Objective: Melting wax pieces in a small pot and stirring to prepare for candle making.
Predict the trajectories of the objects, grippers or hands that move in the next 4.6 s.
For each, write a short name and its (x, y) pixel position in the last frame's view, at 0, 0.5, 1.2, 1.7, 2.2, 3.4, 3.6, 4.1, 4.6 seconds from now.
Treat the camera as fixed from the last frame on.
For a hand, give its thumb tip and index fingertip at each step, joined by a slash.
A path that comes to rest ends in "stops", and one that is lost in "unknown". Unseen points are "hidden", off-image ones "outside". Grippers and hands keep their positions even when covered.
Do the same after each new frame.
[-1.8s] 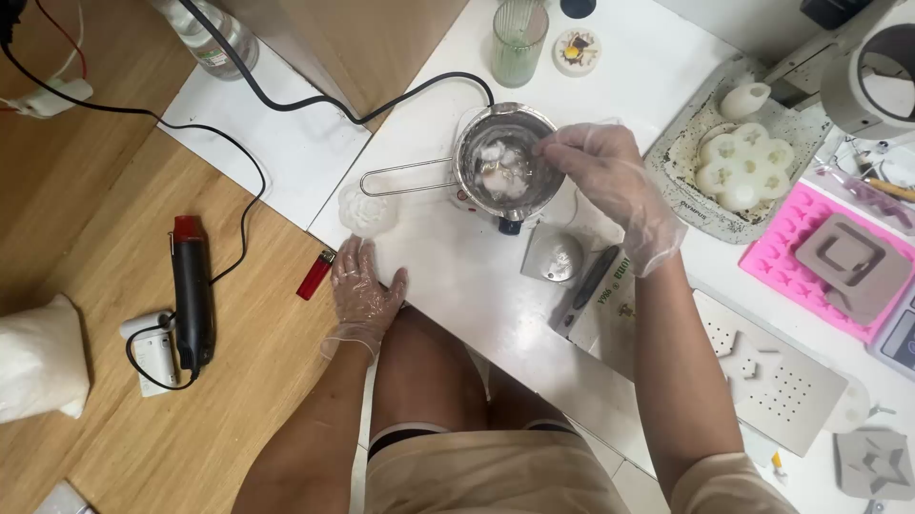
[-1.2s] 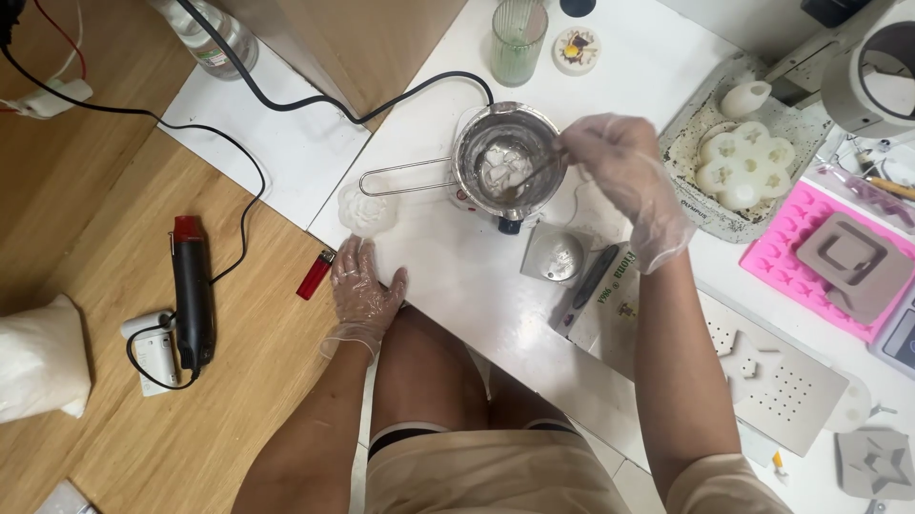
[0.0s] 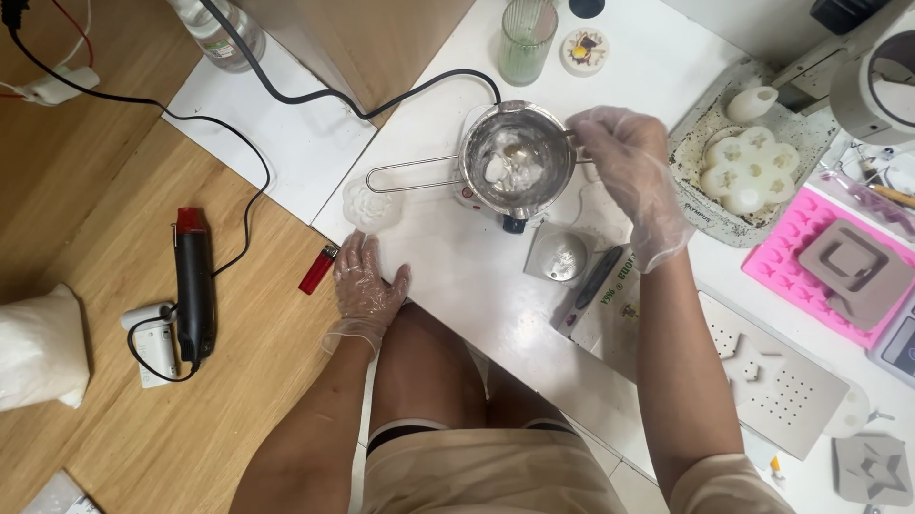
small metal stirring spoon: (540, 141) (544, 139) (521, 163) (521, 166) (516, 159) (541, 139) (552, 132) (549, 157) (545, 168)
left hand: (407, 266)/(371, 237) (406, 267)/(371, 238) (405, 268)/(369, 238) (405, 267)/(370, 238) (405, 267)/(369, 236) (505, 235)/(496, 230) (415, 244)/(407, 255) (374, 245)/(371, 262) (377, 249)/(371, 261)
right hand: (579, 125)/(569, 129) (582, 127)/(571, 128) (550, 141)/(541, 146) (549, 141)/(540, 146) (549, 135)/(539, 142) (577, 105)/(565, 119) (580, 110)/(568, 124) (587, 118)/(578, 131) (584, 124)/(574, 140)

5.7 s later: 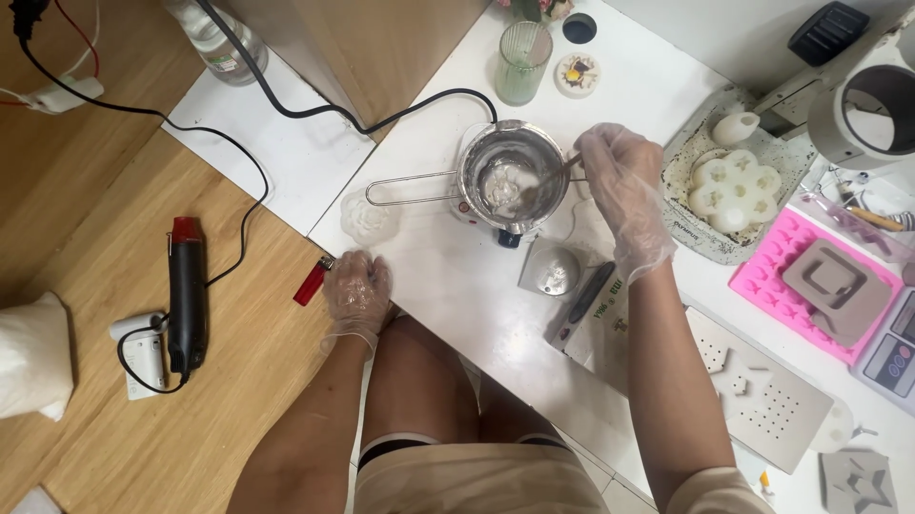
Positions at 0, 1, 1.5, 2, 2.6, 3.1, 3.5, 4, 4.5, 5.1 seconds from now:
small metal stirring spoon: (555, 176) (544, 187) (531, 188) (521, 183) (517, 181) (513, 171) (544, 156) (546, 140) (538, 148) (537, 152)
right hand: (587, 136)/(576, 158) (579, 137)/(569, 161) (568, 144)/(556, 167) (547, 151)/(537, 168) (549, 151)/(536, 167) (549, 151)/(536, 164) (577, 137)/(563, 148) (581, 129)/(567, 137) (566, 147)/(555, 154) (563, 151)/(555, 156)

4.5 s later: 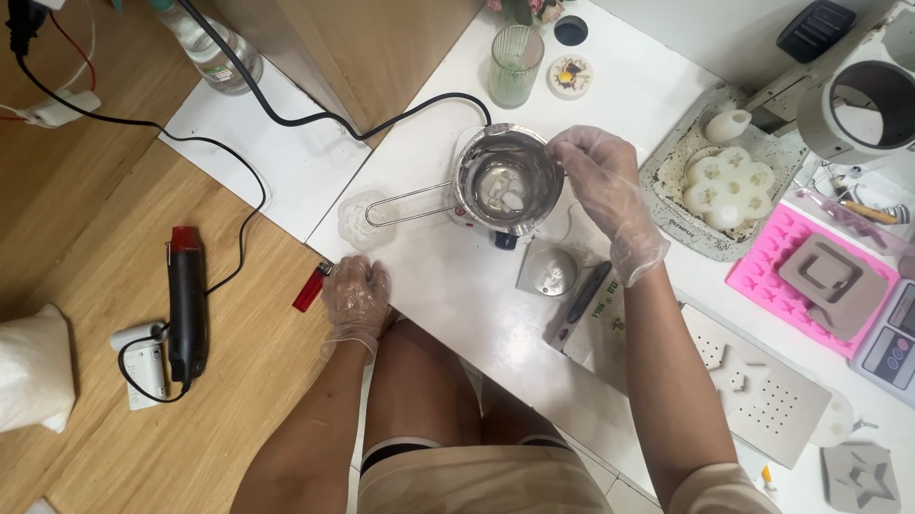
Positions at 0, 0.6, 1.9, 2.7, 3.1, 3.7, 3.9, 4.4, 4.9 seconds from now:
small metal stirring spoon: (532, 147) (532, 152) (549, 164) (520, 160) (547, 161) (536, 168) (513, 177) (516, 165) (514, 168)
right hand: (559, 146)/(550, 153) (557, 150)/(550, 155) (573, 127)/(566, 151) (546, 145)/(536, 159) (573, 127)/(563, 150) (566, 131)/(555, 158) (542, 146)/(531, 169) (542, 145)/(532, 164) (551, 143)/(539, 162)

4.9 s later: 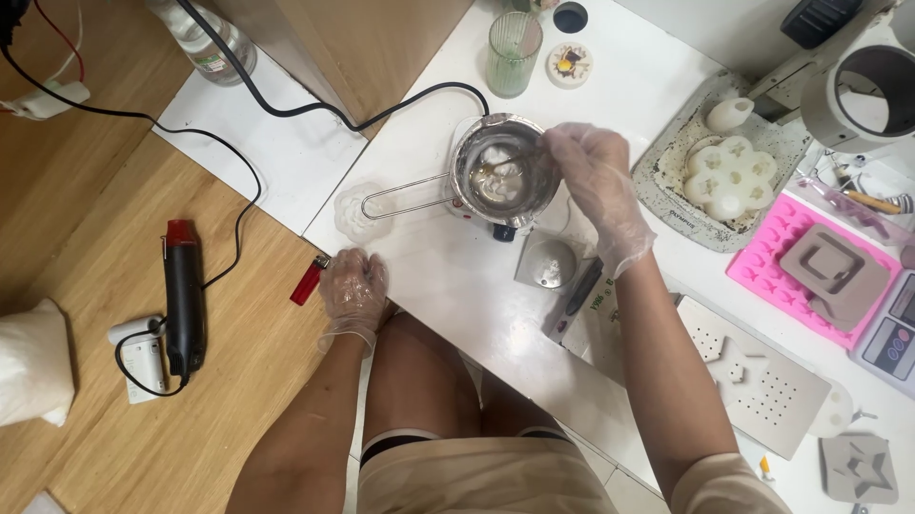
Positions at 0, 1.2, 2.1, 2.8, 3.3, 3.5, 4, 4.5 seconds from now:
small metal stirring spoon: (515, 160) (529, 182) (532, 165) (539, 166) (528, 156) (529, 158) (537, 153) (536, 161)
right hand: (552, 133)/(540, 153) (559, 134)/(552, 158) (577, 127)/(566, 146) (575, 126)/(565, 149) (565, 126)/(555, 146) (562, 129)/(554, 149) (572, 123)/(561, 140) (564, 124)/(557, 147)

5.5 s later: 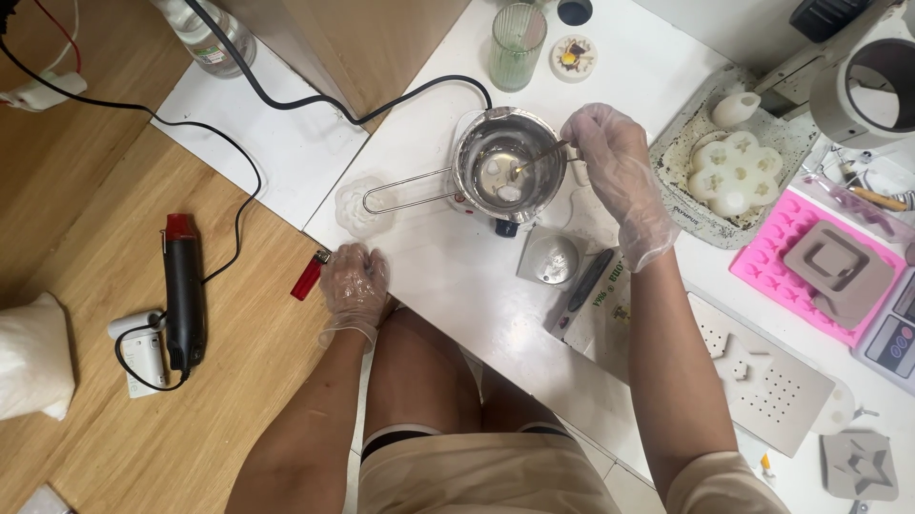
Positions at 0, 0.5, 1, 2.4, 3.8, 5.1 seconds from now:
small metal stirring spoon: (539, 158) (540, 158) (540, 155) (560, 131) (544, 135) (529, 165)
right hand: (577, 116)/(566, 142) (578, 116)/(566, 141) (579, 113)/(569, 137) (599, 98)/(584, 120) (584, 108)/(573, 122) (571, 121)/(562, 138)

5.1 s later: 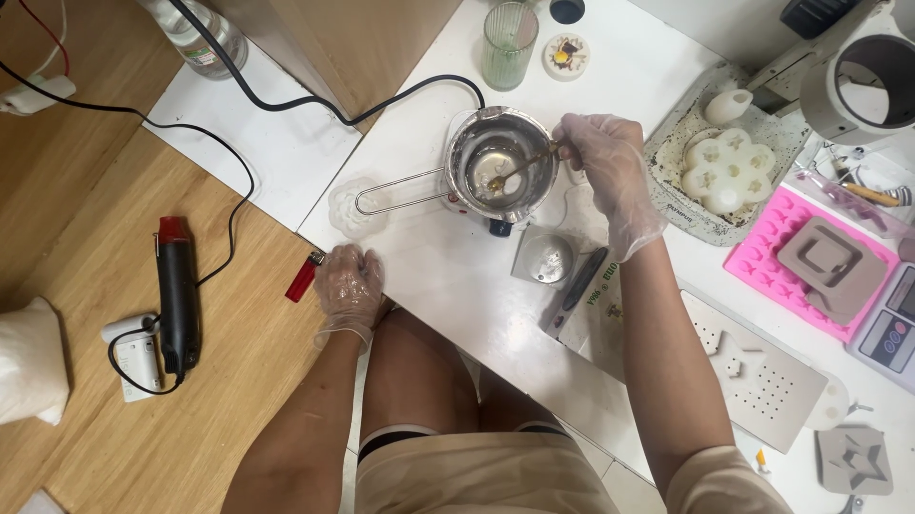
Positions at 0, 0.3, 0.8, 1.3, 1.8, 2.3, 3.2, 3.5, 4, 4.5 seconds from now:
small metal stirring spoon: (525, 166) (535, 144) (544, 154) (529, 137) (540, 132) (536, 120) (530, 122) (528, 125) (518, 132) (521, 129)
left hand: (370, 250)/(363, 261) (370, 251)/(364, 264) (371, 250)/(364, 261) (371, 249)/(363, 262) (370, 250)/(363, 263) (370, 250)/(363, 263) (359, 246)/(360, 261) (417, 212)/(368, 163) (442, 209)/(413, 187) (453, 213)/(411, 191)
right hand: (566, 121)/(557, 138) (575, 114)/(566, 127) (578, 112)/(567, 128) (568, 111)/(558, 125) (580, 105)/(566, 120) (576, 104)/(560, 116) (558, 118)/(551, 120) (551, 115)/(539, 123) (542, 124)/(531, 131) (547, 122)/(535, 125)

